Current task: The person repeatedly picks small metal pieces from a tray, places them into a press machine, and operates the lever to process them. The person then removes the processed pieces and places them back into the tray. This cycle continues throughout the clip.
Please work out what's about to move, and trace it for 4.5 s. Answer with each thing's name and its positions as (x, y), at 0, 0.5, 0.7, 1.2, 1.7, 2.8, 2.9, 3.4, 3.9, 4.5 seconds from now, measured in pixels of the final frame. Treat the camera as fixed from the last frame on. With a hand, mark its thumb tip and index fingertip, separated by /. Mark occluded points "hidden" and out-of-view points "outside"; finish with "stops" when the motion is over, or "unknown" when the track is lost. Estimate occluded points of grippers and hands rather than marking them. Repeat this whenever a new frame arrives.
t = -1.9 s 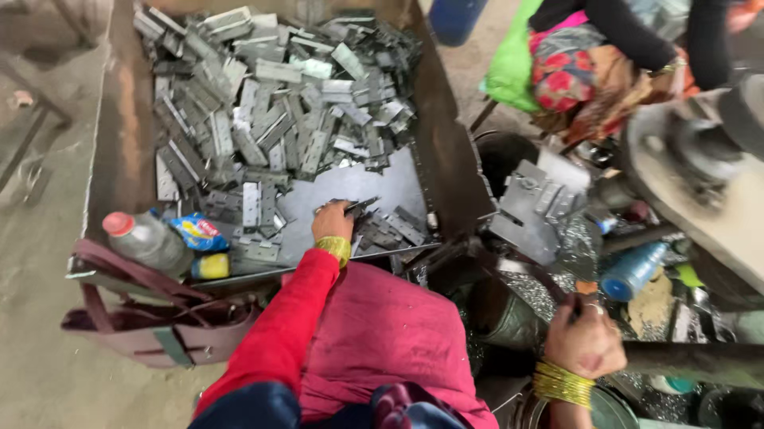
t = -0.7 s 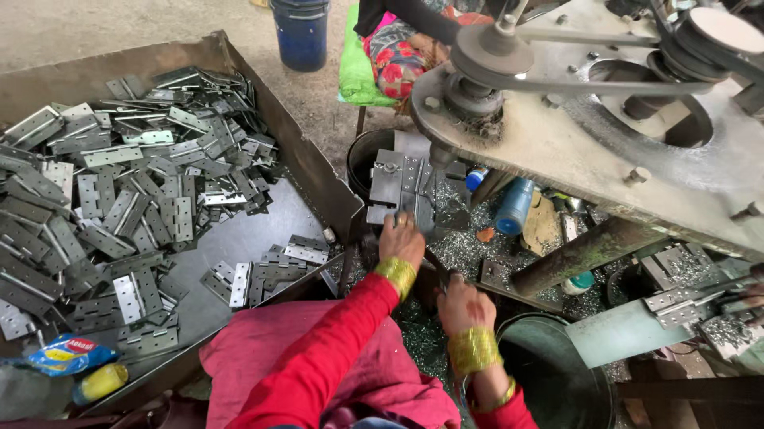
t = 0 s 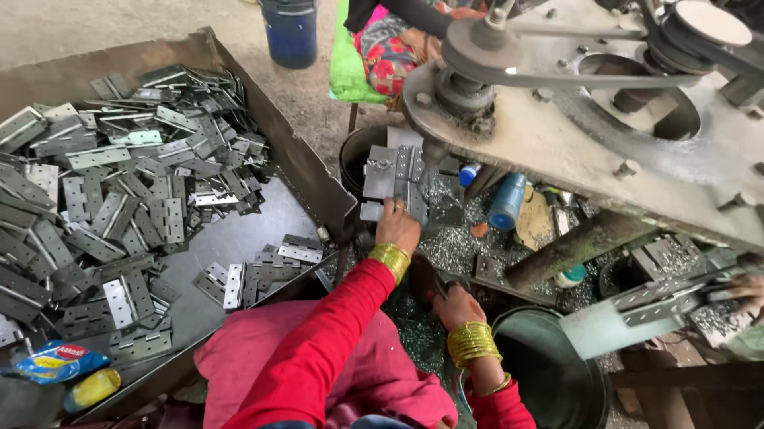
curved metal press lever: (432, 276) (431, 284) (425, 290) (429, 289) (429, 285) (429, 286) (427, 295) (426, 293) (427, 289) (438, 278)
steel hinge: (408, 170) (408, 162) (407, 157) (405, 149) (407, 139) (407, 139) (407, 139) (407, 139) (407, 139) hidden
steel hinge: hidden hidden hidden hidden hidden (404, 192) (403, 194) (406, 185) (405, 175) (408, 168)
left hand: (410, 227)/(403, 227) (414, 208)/(407, 210) (409, 208)/(406, 208) (408, 198)/(408, 191) (404, 210)/(403, 203) (414, 223)/(409, 225) (410, 221)/(405, 219) (410, 207)/(407, 202) (410, 199)/(407, 199) (384, 228)/(387, 213)
right hand: (432, 300)/(448, 305) (434, 311)/(446, 313) (427, 317)/(435, 314) (432, 309)/(444, 310) (436, 306)/(450, 300) (430, 307)/(445, 311) (429, 318)/(438, 318) (429, 318)/(438, 319) (428, 316)/(435, 315) (442, 309)/(460, 312)

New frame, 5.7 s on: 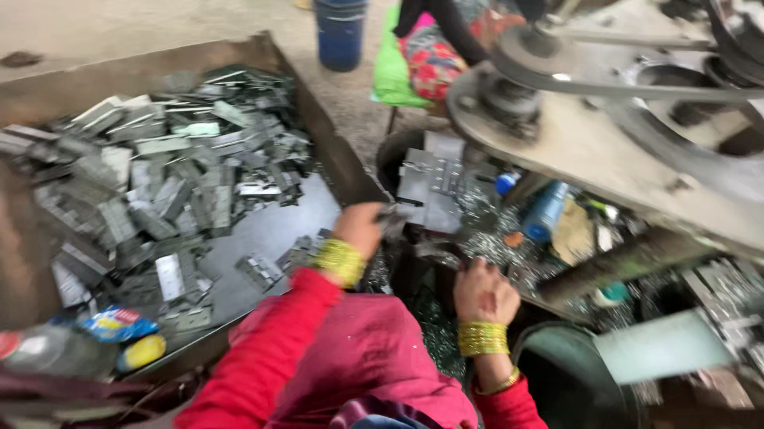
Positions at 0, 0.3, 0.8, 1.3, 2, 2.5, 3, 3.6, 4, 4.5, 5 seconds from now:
curved metal press lever: (451, 250) (464, 269) (456, 298) (454, 300) (455, 302) (454, 305) (460, 272) (457, 265) (455, 302) (461, 296) (460, 292)
steel hinge: (394, 218) (445, 211) (442, 196) (441, 184) (442, 174) (446, 167) (446, 142) stops
steel hinge: hidden hidden hidden hidden hidden hidden (442, 221) (439, 208) (441, 196) (443, 183) (442, 170)
left hand: (374, 231)/(381, 220) (451, 239)/(448, 229) (442, 223)/(438, 219) (441, 222)/(439, 211) (439, 210)/(436, 200) (447, 202)/(443, 189) (444, 238)/(453, 228) (448, 235)/(445, 232) (443, 224)/(440, 221) (445, 214)/(442, 214) (448, 204)/(447, 194)
right hand: (462, 270)/(476, 275) (457, 288)/(477, 276) (455, 325)/(468, 325) (451, 319)/(461, 320) (455, 318)/(469, 319) (453, 328)/(463, 334) (457, 290)/(477, 290) (453, 289)/(476, 282) (455, 323)/(466, 324) (459, 318)/(468, 319) (467, 322)/(477, 326)

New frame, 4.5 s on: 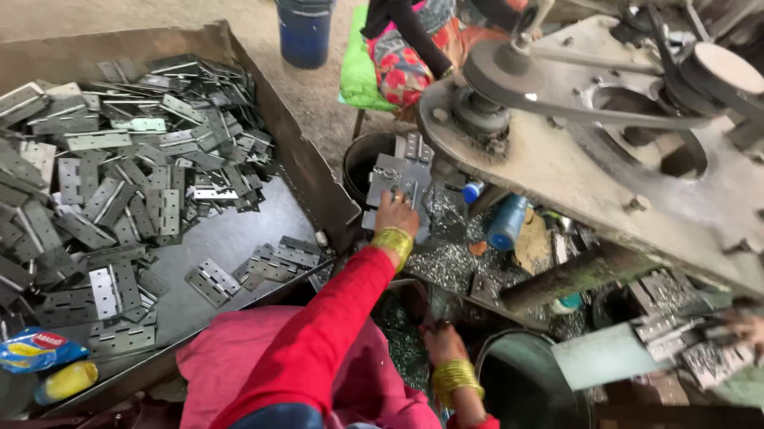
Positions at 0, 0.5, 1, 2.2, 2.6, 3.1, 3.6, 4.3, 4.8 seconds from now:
curved metal press lever: (426, 303) (425, 298) (436, 298) (419, 261) (429, 275) (421, 303) (426, 296) (422, 308) (439, 274)
steel hinge: hidden hidden hidden (373, 228) (409, 218) (409, 204) (413, 189) (411, 176) hidden
left hand: (412, 221)/(409, 221) (415, 211)/(413, 200) (390, 241)/(393, 218) (370, 243)/(362, 238) (417, 245)/(412, 247) (410, 233)/(407, 228) (410, 223)/(406, 217) (412, 206)/(410, 195) (419, 241)/(427, 232)
right hand: (424, 324)/(432, 325) (432, 328)/(441, 331) (434, 328)/(454, 328) (428, 280)/(448, 282) (427, 292)/(445, 283) (424, 325)/(436, 327) (430, 320)/(441, 319) (416, 333)/(428, 336) (442, 282)/(457, 280)

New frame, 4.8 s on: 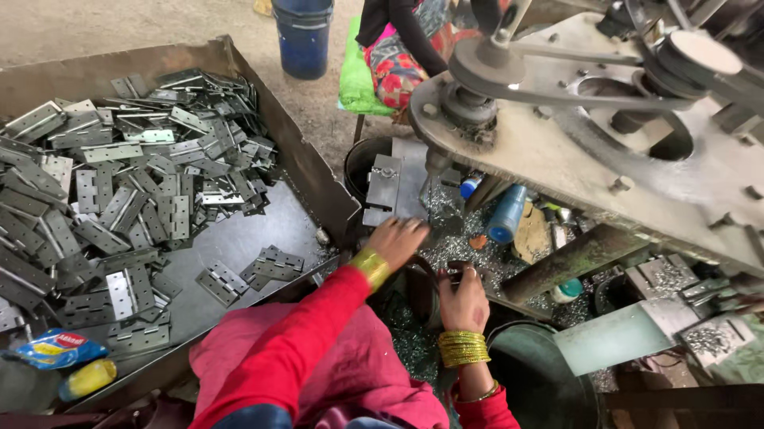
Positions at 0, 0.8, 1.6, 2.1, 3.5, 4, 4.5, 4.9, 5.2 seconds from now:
curved metal press lever: (439, 267) (429, 300) (429, 289) (428, 295) (418, 256) (429, 273) (427, 297) (426, 302) (432, 288)
steel hinge: (413, 218) (407, 196) (404, 183) (409, 176) stops
steel hinge: hidden hidden hidden hidden (354, 244) (409, 216) (410, 205) (408, 199) (408, 191)
left hand: (419, 236)/(427, 227) (411, 233)/(404, 231) (407, 217)/(402, 214) (415, 212)/(407, 204) (347, 244)/(346, 237) (412, 243)/(407, 242) (412, 227)/(407, 224) (413, 234)/(405, 230) (413, 225)/(407, 223)
right hand: (443, 274)/(458, 272) (427, 316)/(443, 321) (433, 312)/(449, 316) (432, 315)/(446, 320) (429, 274)/(450, 275) (424, 291)/(446, 282) (432, 319)/(445, 320) (425, 321)/(440, 327) (435, 313)/(451, 315)

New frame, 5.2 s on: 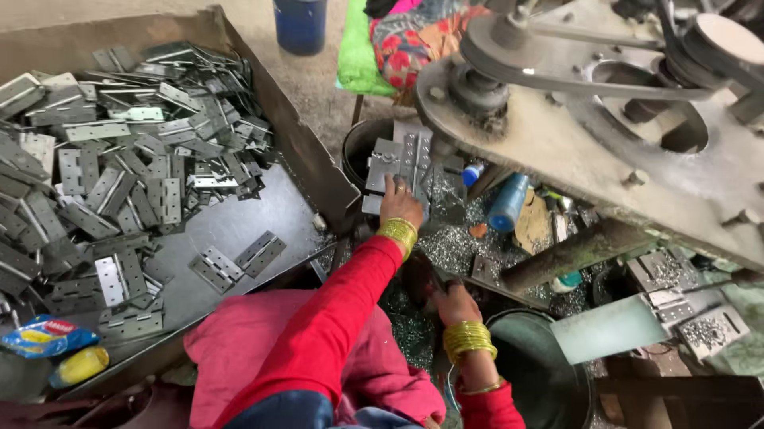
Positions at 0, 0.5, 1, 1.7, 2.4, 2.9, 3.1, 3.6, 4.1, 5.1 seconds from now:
curved metal press lever: (430, 274) (424, 284) (422, 294) (449, 252) (427, 276) (426, 287) (424, 288) (428, 283) (435, 285) (428, 279)
steel hinge: (408, 176) (411, 166) (410, 158) (412, 132) (412, 132) (412, 132) (412, 132) (412, 132) hidden hidden
steel hinge: hidden hidden hidden (428, 189) (409, 187) (408, 180) (407, 179) (408, 168) (410, 160) (410, 160)
steel hinge: (259, 254) (259, 254) (259, 254) (259, 254) (259, 254) (259, 254) (259, 254) (259, 254) (259, 254) (286, 256)
left hand: (412, 212)/(406, 209) (409, 204)/(403, 201) (414, 194)/(410, 184) (421, 218)/(421, 212) (411, 215)/(405, 219) (412, 215)/(407, 217) (412, 206)/(408, 203) (411, 202)/(411, 193) (393, 219)/(397, 193) (283, 251)/(276, 244)
right hand: (433, 299)/(448, 301) (427, 306)/(439, 309) (421, 318)/(433, 320) (442, 257)/(458, 254) (428, 292)/(443, 289) (424, 307)/(436, 311) (423, 315)/(428, 313) (426, 300)/(440, 303) (435, 314)/(445, 319) (432, 313)/(444, 312)

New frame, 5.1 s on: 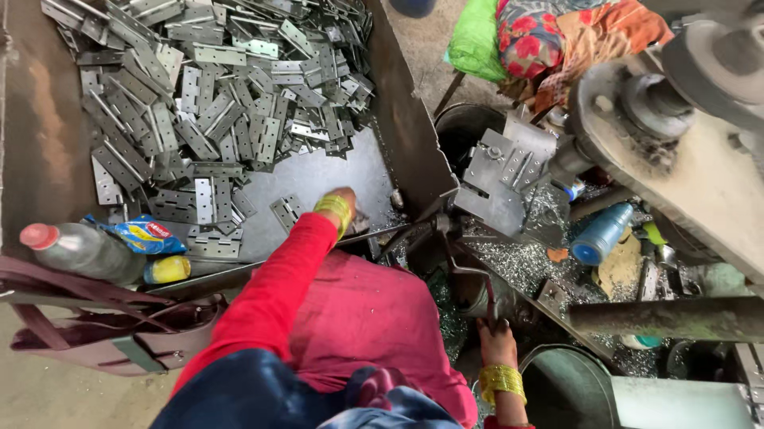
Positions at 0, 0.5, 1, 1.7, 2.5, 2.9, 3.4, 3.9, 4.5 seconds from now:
curved metal press lever: (487, 284) (492, 290) (484, 292) (485, 287) (481, 297) (514, 270) (506, 270) (478, 293) (489, 283)
steel hinge: (357, 220) (500, 210) (499, 189) (506, 175) (517, 161) (531, 129) (531, 129) hidden hidden
steel hinge: hidden hidden hidden hidden hidden (502, 209) (489, 209) (494, 190) (503, 170)
left hand: (354, 215)/(350, 206) (502, 235)/(504, 216) (499, 216)/(490, 205) (500, 200)/(492, 196) (502, 197)/(504, 182) (503, 230)/(517, 221) (495, 225)/(491, 217) (498, 224)/(498, 203) (496, 202)/(491, 194)
right hand: (482, 319)/(493, 321) (480, 309)/(494, 312) (477, 311)/(491, 312) (482, 308)/(494, 311) (470, 318)/(479, 320) (519, 280)/(539, 281) (511, 279)/(525, 280) (471, 314)/(481, 317) (484, 310)/(494, 315)

